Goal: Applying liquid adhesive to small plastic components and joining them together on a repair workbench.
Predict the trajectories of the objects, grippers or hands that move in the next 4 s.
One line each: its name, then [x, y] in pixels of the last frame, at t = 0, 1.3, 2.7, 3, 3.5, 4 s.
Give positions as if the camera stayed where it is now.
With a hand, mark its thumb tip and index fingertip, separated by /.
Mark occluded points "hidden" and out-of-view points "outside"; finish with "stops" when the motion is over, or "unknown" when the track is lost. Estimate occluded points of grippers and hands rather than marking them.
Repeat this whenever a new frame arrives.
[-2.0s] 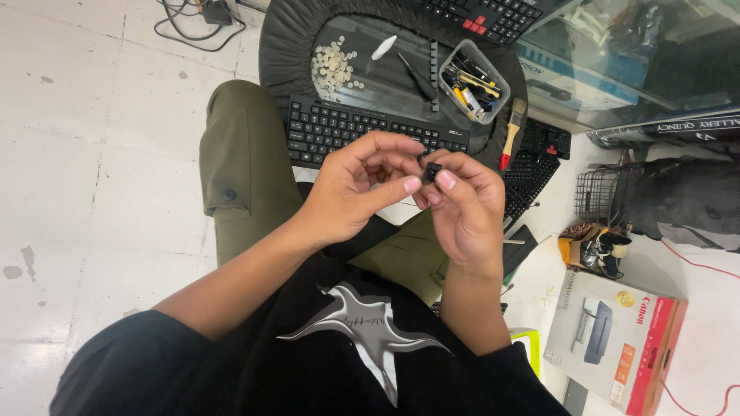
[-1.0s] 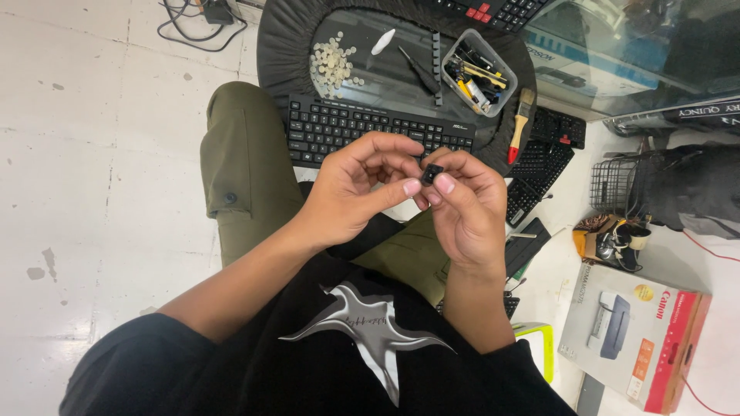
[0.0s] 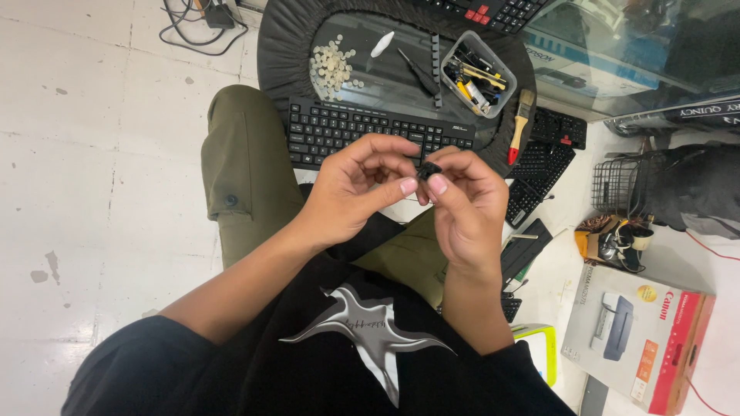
black keycap: [428, 171] [422, 173] [424, 188] [419, 179] [417, 185] [419, 197]
left hand: [421, 186]/[420, 149] [419, 190]/[422, 153] [421, 204]/[423, 151] [419, 194]/[415, 142] [420, 191]/[420, 164] [422, 204]/[423, 177]
right hand: [434, 179]/[432, 168] [430, 180]/[426, 171] [417, 187]/[438, 182] [423, 186]/[434, 173] [413, 195]/[427, 173] [424, 207]/[433, 186]

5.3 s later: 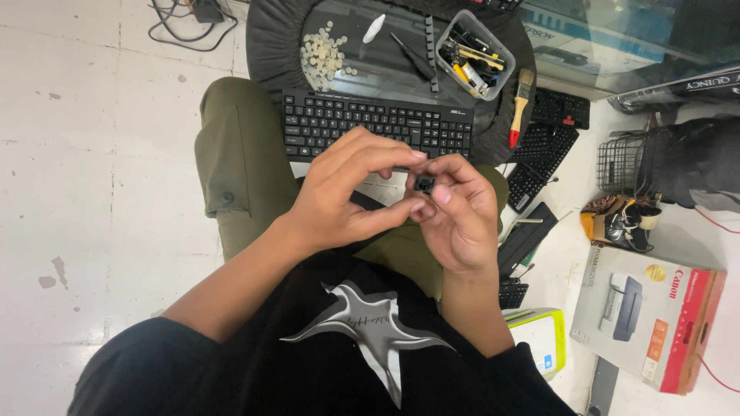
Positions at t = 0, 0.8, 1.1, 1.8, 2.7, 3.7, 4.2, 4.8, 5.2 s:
black keycap: [424, 184] [419, 139] [392, 145] hidden hidden hidden hidden [394, 146] [388, 145]
left hand: [425, 193]/[425, 154] [258, 112]/[250, 92] [264, 120]/[260, 106] [267, 121]/[263, 105] [267, 119]/[262, 104] [366, 149]/[365, 164] [367, 150]/[365, 165] [364, 149]/[363, 166] [355, 168]/[354, 166]
right hand: [440, 189]/[432, 170] [412, 144]/[416, 129] [386, 151]/[388, 140] [385, 151]/[387, 147] [384, 149]/[386, 147] [386, 150]/[386, 150] [386, 150]/[385, 148] [386, 153]/[383, 143] [388, 149]/[395, 141]

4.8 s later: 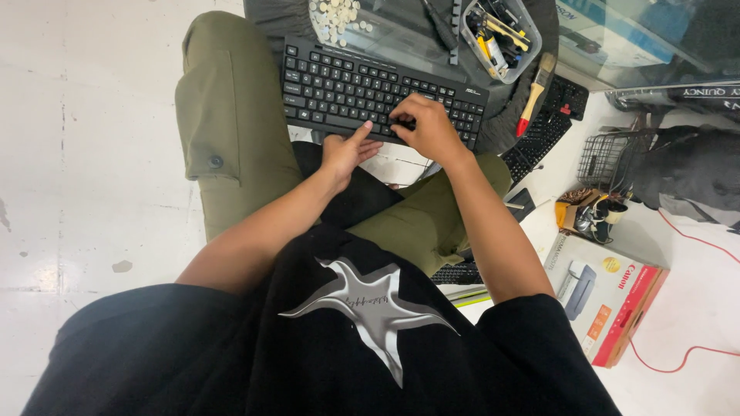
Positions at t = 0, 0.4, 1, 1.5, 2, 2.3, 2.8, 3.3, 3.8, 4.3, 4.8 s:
black keycap: [404, 122] [401, 123] [429, 152] [442, 158] [445, 173] [448, 179] [449, 189] [462, 219] [480, 227] [484, 236] [485, 238]
left hand: [370, 120]/[363, 138] [362, 144]/[359, 141] [421, 150]/[430, 138] [442, 173]/[445, 149] [450, 190]/[452, 169] [450, 191]/[458, 174] [449, 196]/[463, 184] [467, 219]/[481, 212] [474, 236]/[490, 217] [479, 242]/[493, 226] [479, 246]/[494, 228]
right hand: [394, 128]/[393, 117] [401, 128]/[410, 120] [434, 159]/[433, 150] [450, 167]/[452, 156] [452, 177]/[456, 168] [454, 180]/[460, 173] [454, 186]/[469, 182] [460, 212]/[484, 210] [477, 228]/[491, 221] [486, 232]/[494, 225] [484, 234]/[499, 231]

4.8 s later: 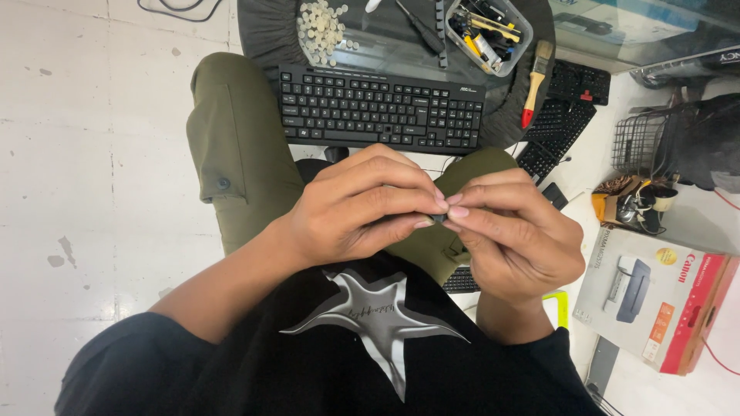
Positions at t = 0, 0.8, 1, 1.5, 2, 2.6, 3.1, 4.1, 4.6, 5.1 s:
black keycap: [438, 217] [431, 177] [430, 176] [426, 164] [356, 121] [283, 82] [293, 104] [393, 66] [379, 70] [384, 112]
white glue bottle: [372, 5] [372, 5] [372, 5] [372, 5] [372, 5] [372, 5] [387, 6] [384, 159] [388, 160] [444, 163]
small white bottle cap: hidden hidden hidden hidden outside outside outside [384, 76] [368, 140] [370, 170]
tiny black plastic piece: hidden hidden hidden [439, 161] [399, 70] hidden hidden hidden hidden hidden
left hand: [425, 222]/[443, 205] [424, 190]/[432, 169] [423, 187]/[433, 168] [418, 175]/[429, 151] [351, 128]/[356, 109] [275, 90]/[292, 70] [282, 110]/[305, 97] [381, 77]/[402, 61] [372, 72]/[398, 61] [375, 119]/[386, 96]
right hand: [444, 215]/[456, 210] [444, 181]/[450, 175] [444, 179]/[448, 170] [444, 159]/[446, 160] [404, 67]/[406, 66] [370, 7]/outside outside [378, 143]/[377, 149] [381, 163]/[379, 164] [450, 170]/[459, 145]

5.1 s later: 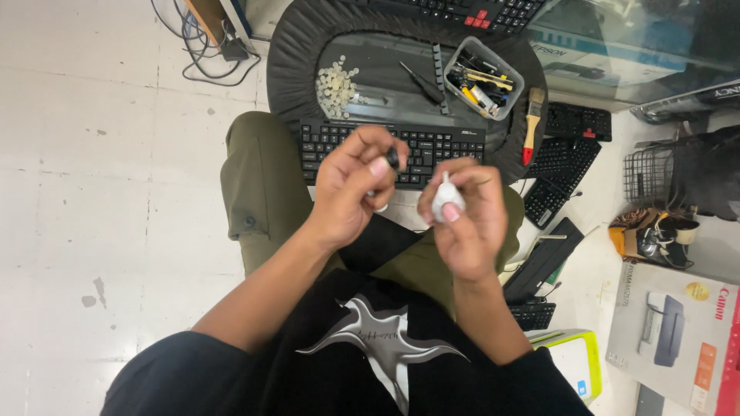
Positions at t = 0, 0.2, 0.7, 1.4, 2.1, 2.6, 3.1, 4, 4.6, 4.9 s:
black keycap: [392, 158] [406, 183] [400, 190] [416, 204] [421, 206] [422, 206] [423, 208] stops
white glue bottle: [447, 201] [514, 172] [518, 167] [521, 164] [521, 171] [521, 171] [523, 166] [523, 175] [526, 170] [528, 167]
small white bottle cap: [382, 208] [391, 225] [388, 231] [398, 253] stops
left hand: [385, 164]/[394, 146] [397, 187]/[408, 168] [392, 191]/[407, 180] [405, 205]/[422, 189] [409, 209]/[425, 193] [411, 211]/[425, 194] [410, 212]/[426, 196] [411, 211]/[427, 195] [413, 215]/[428, 201] [414, 216]/[424, 199]
right hand: [451, 206]/[458, 184] [502, 190]/[519, 136] [508, 184]/[515, 136] [526, 172]/[500, 153] [520, 182]/[496, 160] [518, 185]/[497, 160] [518, 178]/[496, 156] [520, 187]/[501, 165] [525, 184]/[503, 159] [527, 182]/[501, 157]

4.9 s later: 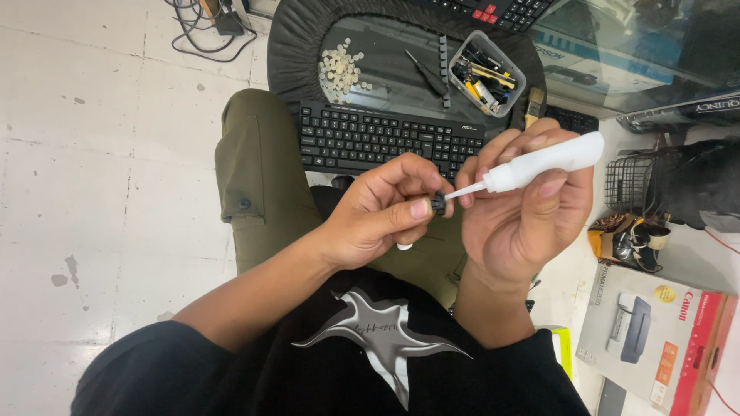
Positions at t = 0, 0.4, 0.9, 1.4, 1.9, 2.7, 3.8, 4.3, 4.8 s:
black keycap: [438, 203] [440, 207] [440, 208] [443, 209] [443, 211] [424, 197] [453, 208] [456, 217] [446, 226]
white glue bottle: [541, 163] [540, 161] [541, 165] [543, 164] [544, 167] [555, 188] [566, 191] [579, 215] [569, 237]
left hand: [428, 206]/[439, 189] [429, 209]/[433, 193] [430, 208]/[425, 191] [432, 211]/[427, 191] [432, 212]/[425, 194] [416, 199]/[420, 183] [452, 211]/[450, 194] [426, 206]/[447, 214] [419, 223]/[428, 229]
right hand: [556, 176]/[526, 150] [553, 175]/[524, 150] [555, 179]/[526, 153] [557, 178]/[528, 153] [558, 180]/[528, 154] [568, 200]/[541, 175] [588, 201]/[559, 170] [591, 230]/[573, 196] [567, 252]/[559, 221]

